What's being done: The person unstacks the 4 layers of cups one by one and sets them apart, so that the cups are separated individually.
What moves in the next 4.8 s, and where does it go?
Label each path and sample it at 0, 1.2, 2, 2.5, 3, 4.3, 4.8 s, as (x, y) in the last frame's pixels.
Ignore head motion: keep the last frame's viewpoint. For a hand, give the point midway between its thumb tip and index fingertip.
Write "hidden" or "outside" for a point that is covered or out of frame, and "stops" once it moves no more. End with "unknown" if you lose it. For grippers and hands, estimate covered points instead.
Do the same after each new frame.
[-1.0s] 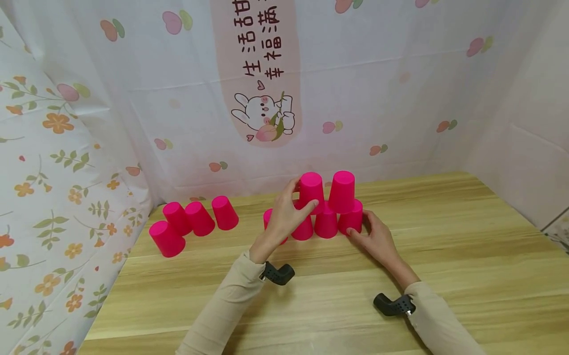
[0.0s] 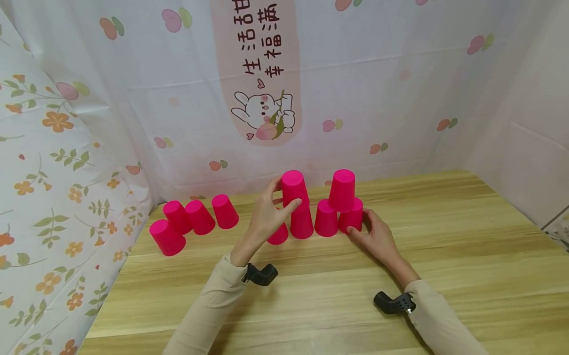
pink plastic cup: (295, 189) (247, 194) (226, 207) (207, 218) (200, 221) (193, 236) (192, 236)
left hand: (297, 189) (247, 193) (226, 206) (205, 218) (199, 223) (191, 236) (191, 237)

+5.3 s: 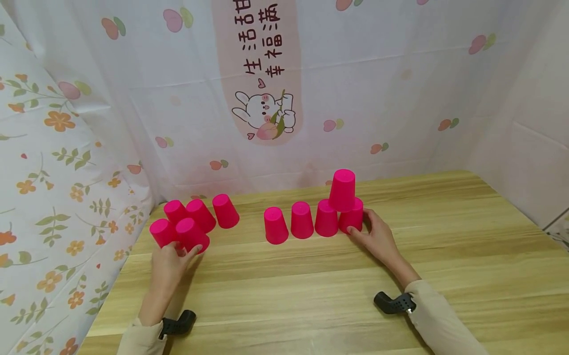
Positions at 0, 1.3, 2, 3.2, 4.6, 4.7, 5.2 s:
pink plastic cup: (342, 189) (342, 189) (342, 189) (343, 189) (322, 184) (319, 184) (296, 183)
left hand: (195, 253) (269, 208) (319, 194) (346, 182) (324, 178) (320, 178) (294, 178)

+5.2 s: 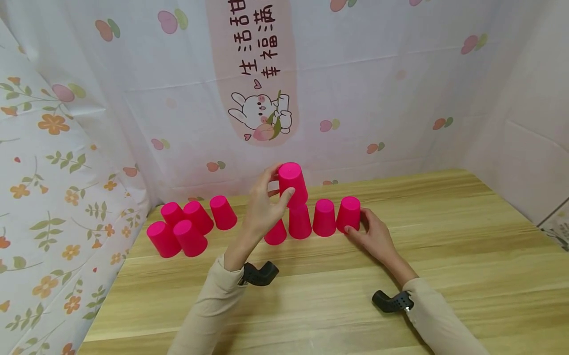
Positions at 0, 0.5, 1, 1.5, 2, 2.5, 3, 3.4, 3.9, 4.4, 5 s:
pink plastic cup: (293, 183) (258, 189) (235, 199) (220, 209) (217, 217) (218, 226) (218, 230) stops
left hand: (291, 178) (256, 183) (231, 193) (216, 206) (213, 214) (215, 223) (215, 227) (212, 226) (208, 226) (225, 226) (265, 214)

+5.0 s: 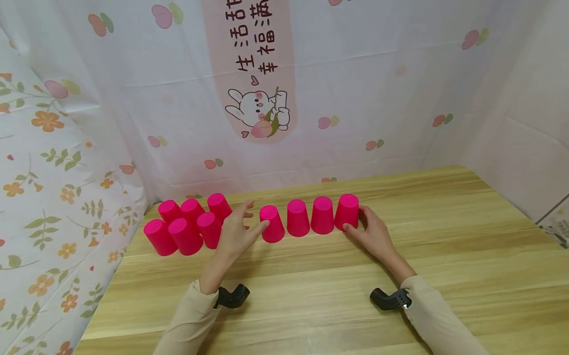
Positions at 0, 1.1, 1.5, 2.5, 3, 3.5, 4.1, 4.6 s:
pink plastic cup: (272, 224) (265, 216) (253, 209) (247, 204) stops
left hand: (263, 212) (264, 206) (253, 200) (245, 197) (246, 202) (270, 195) (299, 212) (298, 215)

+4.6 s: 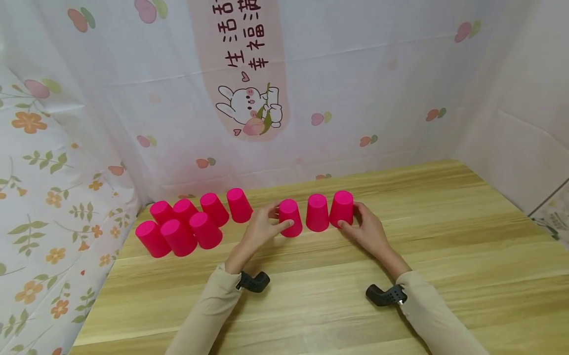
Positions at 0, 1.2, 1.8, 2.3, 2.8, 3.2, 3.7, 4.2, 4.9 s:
pink plastic cup: (290, 218) (241, 228) (235, 227) (233, 227) (226, 225) stops
pink plastic cup: (317, 213) (317, 213) (317, 213) (317, 213) (317, 213) (317, 213) (317, 213) (317, 212) (306, 214)
left hand: (292, 214) (242, 225) (236, 225) (232, 226) (230, 238) (254, 247) (299, 212) (320, 205) (308, 206)

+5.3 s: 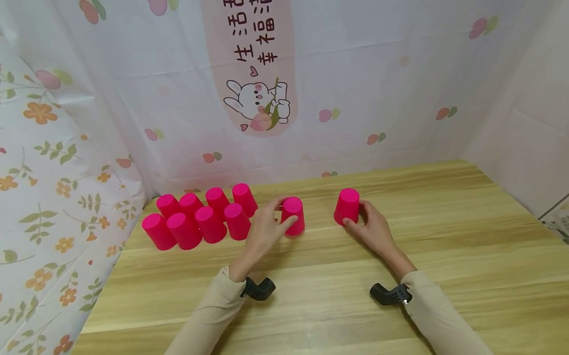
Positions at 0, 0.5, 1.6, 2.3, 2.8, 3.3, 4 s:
pink plastic cup: (293, 216) (274, 214) (264, 221) stops
pink plastic cup: (347, 206) (347, 207) (347, 207) (346, 206) (343, 204) (297, 192) (269, 193)
left hand: (297, 209) (275, 208) (263, 215) (255, 212) (249, 233) (252, 260) (250, 268)
right hand: (354, 212) (354, 212) (354, 212) (353, 212) (347, 207) (305, 196) (277, 197)

